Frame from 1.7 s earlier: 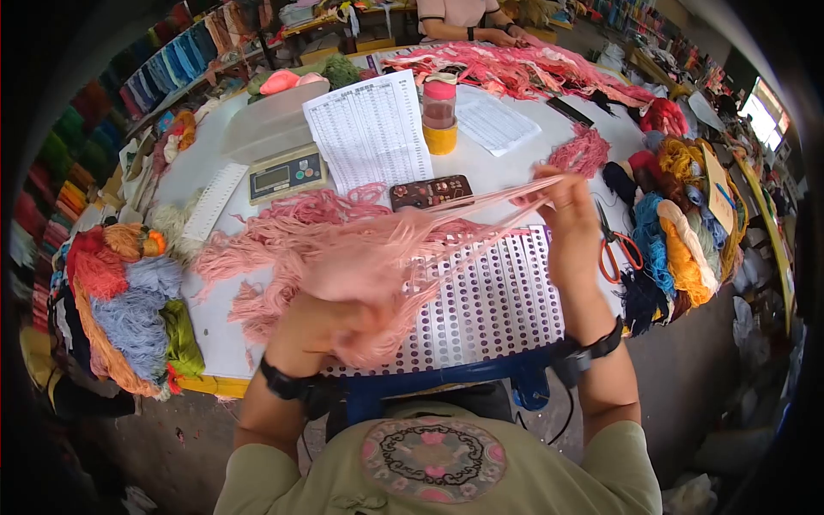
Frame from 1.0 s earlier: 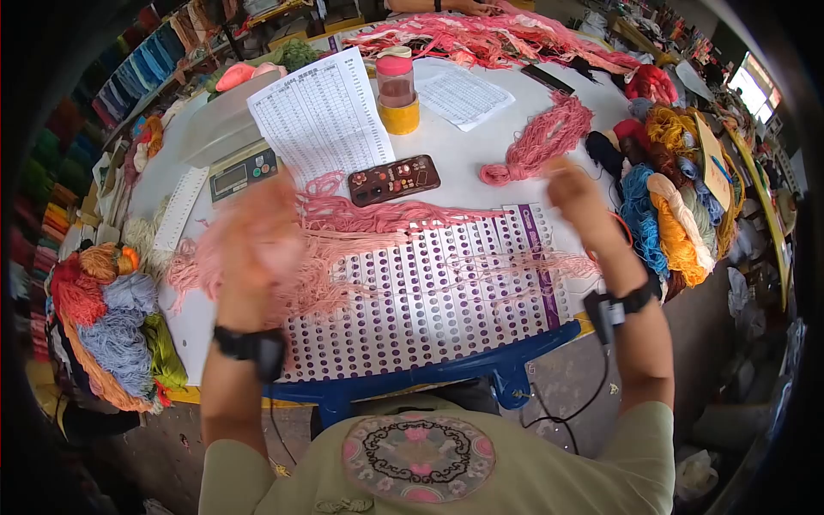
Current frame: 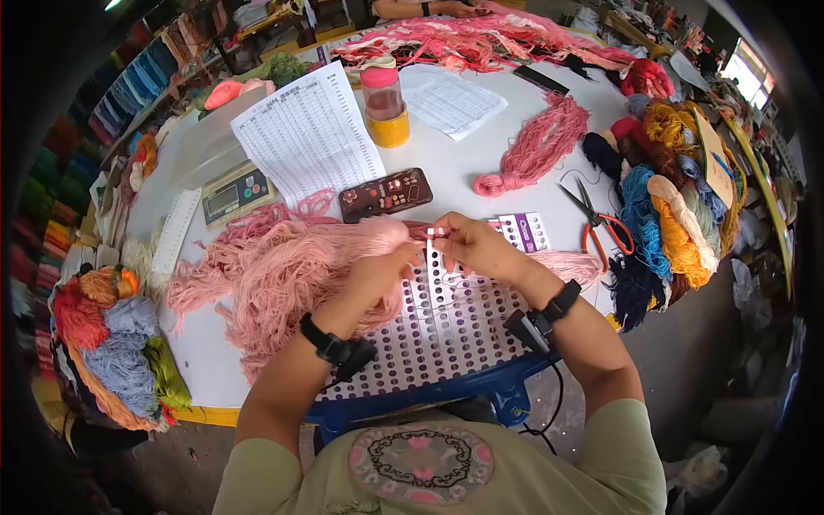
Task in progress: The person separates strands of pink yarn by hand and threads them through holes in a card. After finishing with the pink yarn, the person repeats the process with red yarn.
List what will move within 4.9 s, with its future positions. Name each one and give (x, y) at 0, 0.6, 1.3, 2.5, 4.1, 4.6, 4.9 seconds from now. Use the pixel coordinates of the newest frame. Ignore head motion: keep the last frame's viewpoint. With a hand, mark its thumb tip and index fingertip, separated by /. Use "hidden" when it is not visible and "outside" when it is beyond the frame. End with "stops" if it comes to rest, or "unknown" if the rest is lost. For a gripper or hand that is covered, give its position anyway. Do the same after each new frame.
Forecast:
large light pink yarn bundle: (306, 268) (310, 264) (252, 298) (260, 308) (262, 308) (283, 302) (268, 294)
small bunch of pink strands: (563, 265) (552, 262) (319, 241) hidden hidden hidden hidden
small bunch of pink strands: hidden hidden hidden hidden (359, 271) (518, 267) (574, 277)
left hand: (416, 246)/(419, 263) (432, 254)/(442, 254) (170, 241)/(177, 245) (327, 277)/(350, 262) (301, 261)/(342, 253) (148, 265)/(151, 261) (224, 235)/(243, 213)
right hand: (439, 245)/(437, 237) (435, 247)/(430, 231) (432, 229)/(438, 239) (359, 279)/(354, 274) (371, 277)/(367, 282) (658, 213)/(654, 222) (612, 196)/(605, 181)

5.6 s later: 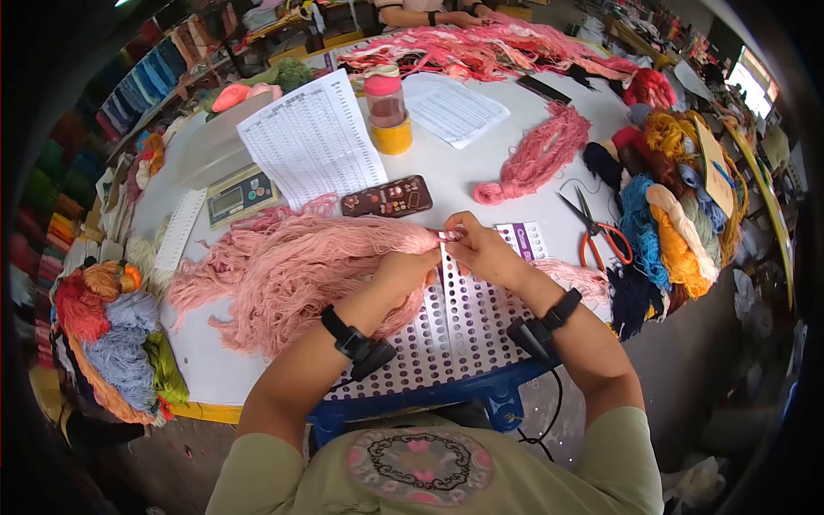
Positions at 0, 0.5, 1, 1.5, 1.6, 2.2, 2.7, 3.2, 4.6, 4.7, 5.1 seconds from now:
large light pink yarn bundle: (322, 264) (307, 270) (317, 272) (272, 306) (264, 301) (288, 294) (286, 294) (291, 292) (284, 298) (286, 295) (291, 294)
small bunch of pink strands: (566, 277) (576, 289) (548, 276) (331, 248) (322, 252) hidden hidden hidden hidden hidden hidden
left hand: (442, 252)/(445, 255) (420, 245)/(424, 254) (454, 270)/(454, 271) (221, 242)/(229, 242) (195, 243)/(207, 242) (317, 263)/(375, 240) (354, 278)/(371, 247) (359, 271)/(383, 244) (327, 265)/(372, 256) (326, 263)/(369, 259) (345, 271)/(386, 253)
right hand: (451, 248)/(450, 238) (448, 248)/(447, 242) (449, 261)/(441, 240) (443, 241)/(448, 245) (443, 242)/(447, 244) (362, 290)/(356, 281) (380, 281)/(373, 277) (385, 270)/(379, 271) (366, 277)/(364, 274) (374, 269)/(370, 271) (373, 277)/(366, 267)

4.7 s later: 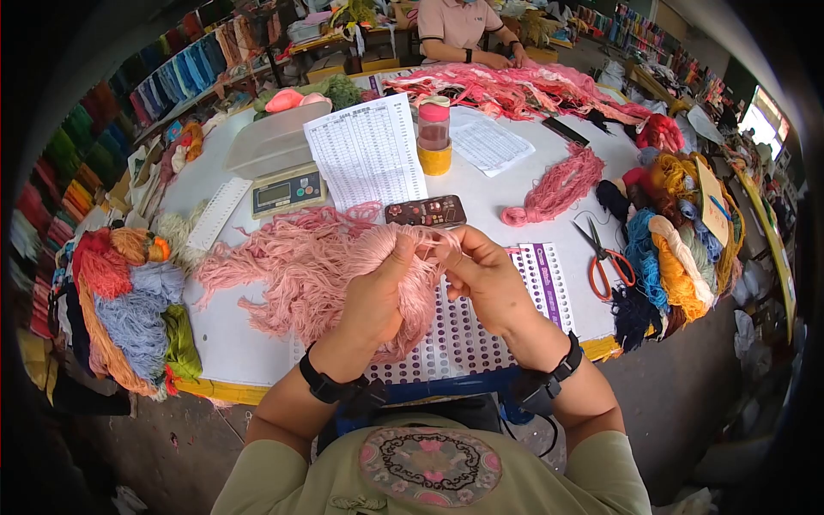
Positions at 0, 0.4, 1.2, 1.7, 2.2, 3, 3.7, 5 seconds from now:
large light pink yarn bundle: (360, 261) (366, 261) (371, 264) (378, 290) (303, 293) (377, 258) (386, 254) (404, 255)
small bunch of pink strands: (444, 238) (450, 242) (457, 242) (514, 226) (625, 288) (591, 273) (594, 278) hidden
left hand: (403, 237)/(434, 241) (420, 244)/(447, 238) (432, 248)/(445, 237) (310, 230)/(322, 239) (213, 219)/(223, 206) (486, 255)/(486, 266) (481, 249)/(484, 256) (432, 224)/(464, 219)
right hand: (440, 247)/(434, 250) (437, 255)/(429, 248) (456, 254)/(445, 246) (595, 225)/(586, 227) (678, 216)/(674, 215) (495, 252)/(496, 248) (494, 258)/(491, 249) (459, 258)/(455, 247)

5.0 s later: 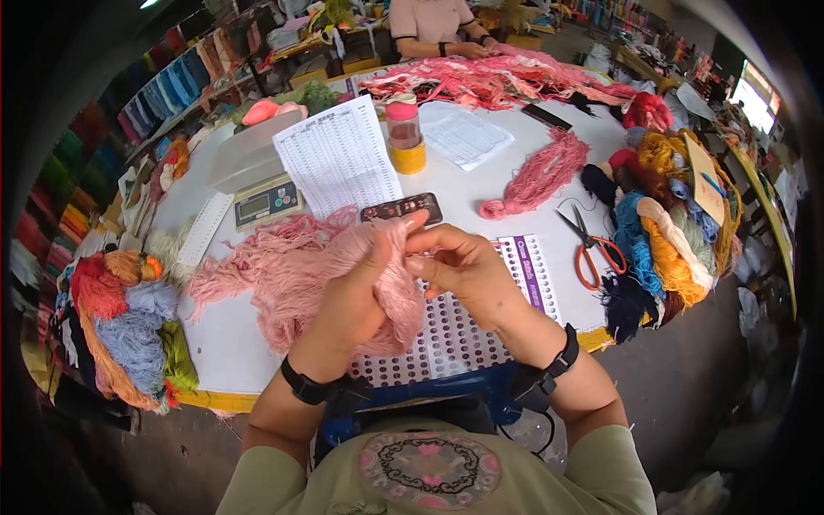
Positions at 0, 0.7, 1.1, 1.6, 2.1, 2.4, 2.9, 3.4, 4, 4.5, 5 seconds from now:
large light pink yarn bundle: (354, 264) (366, 270) (372, 269) (371, 267) (373, 270) (374, 268) (344, 293) (326, 255) (363, 261) (364, 256) (373, 257)
small bunch of pink strands: hidden hidden hidden (456, 242) (456, 245) (458, 248) (525, 268) (594, 286) (585, 281) (587, 281) (590, 288)
left hand: (376, 231)/(418, 221) (403, 238)/(442, 232) (424, 245)/(452, 235) (415, 239)/(445, 234) (423, 239)/(454, 231) (429, 242)/(453, 235) (254, 241)/(256, 236) (368, 217)/(377, 213) (474, 258)/(476, 262) (460, 244)/(462, 252) (488, 263)/(493, 261)
right hand: (414, 262)/(411, 251) (436, 260)/(430, 259) (446, 255)/(438, 255) (455, 249)/(450, 249) (444, 258)/(441, 256) (453, 252)/(449, 252) (616, 234)/(612, 238) (551, 234)/(545, 230) (483, 251)/(482, 248) (485, 247)/(482, 244) (486, 258)/(479, 241)

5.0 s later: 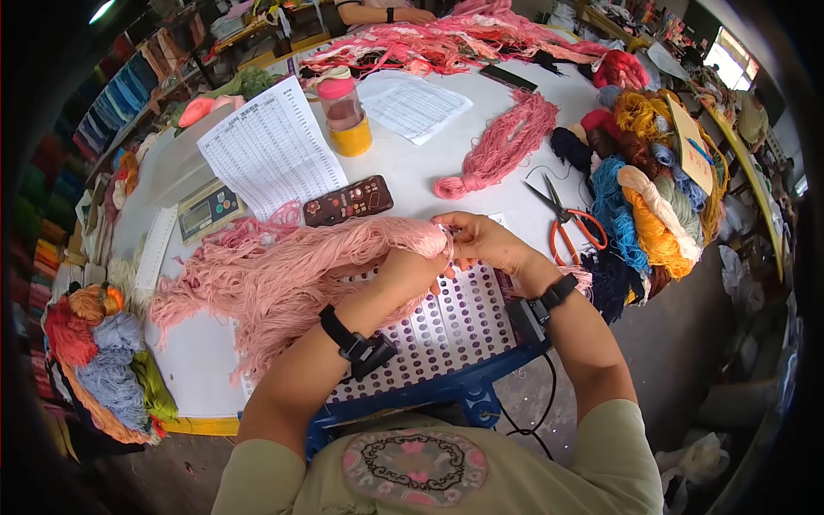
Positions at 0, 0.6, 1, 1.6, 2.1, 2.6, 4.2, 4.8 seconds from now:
large light pink yarn bundle: (315, 264) (290, 308) (264, 315) (292, 286) (296, 285) (293, 283) (296, 257) (322, 251)
small bunch of pink strands: (569, 277) (356, 246) hidden hidden hidden hidden hidden hidden
small bunch of pink strands: hidden hidden hidden hidden hidden (387, 237) (588, 250) (561, 249)
left hand: (447, 256)/(453, 252) (264, 250)/(268, 261) (196, 267)/(208, 269) (327, 252)/(367, 232) (334, 259)/(379, 232) (324, 251)/(374, 232) (342, 218)/(356, 213) (444, 239)/(446, 249)
right hand: (443, 251)/(435, 229) (438, 228)/(437, 234) (435, 242)/(436, 235) (377, 260)/(373, 263) (373, 266)/(366, 265) (390, 247)/(384, 252) (497, 216)/(488, 214) (453, 233)/(450, 223)

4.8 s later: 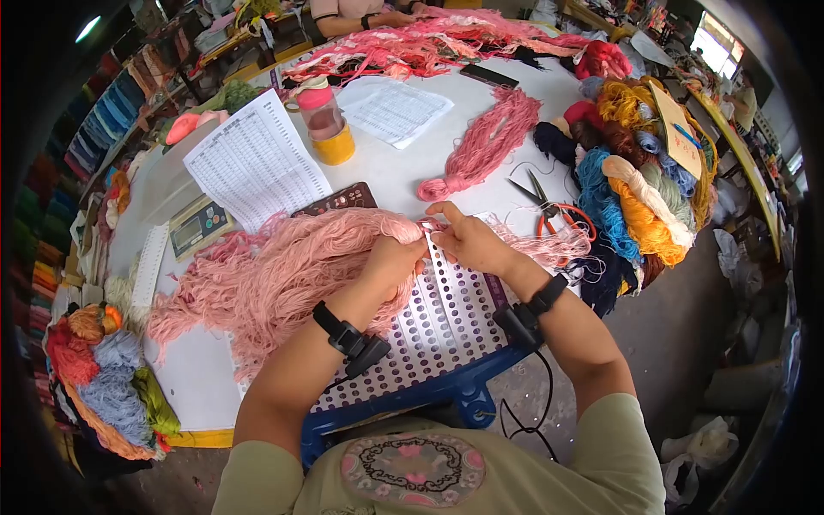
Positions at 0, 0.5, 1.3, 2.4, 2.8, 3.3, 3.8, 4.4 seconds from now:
large light pink yarn bundle: (309, 260) (306, 262) (330, 285) (267, 306) (261, 307) (267, 304) stops
small bunch of pink strands: (547, 245) (549, 248) (395, 247) hidden hidden hidden hidden hidden
left hand: (428, 241)/(432, 251) (408, 242)/(410, 250) (326, 247)/(332, 257) (316, 274)/(349, 250) (285, 273)/(341, 256) (327, 275)/(347, 253) (340, 278)/(353, 252) (314, 275)/(343, 254)
right hand: (437, 234)/(434, 225) (439, 237)/(434, 228) (434, 232)/(437, 234) (355, 289)/(346, 282) (358, 271)/(352, 268) (354, 280)/(356, 281) (365, 266)/(357, 274) (357, 277)/(350, 274)

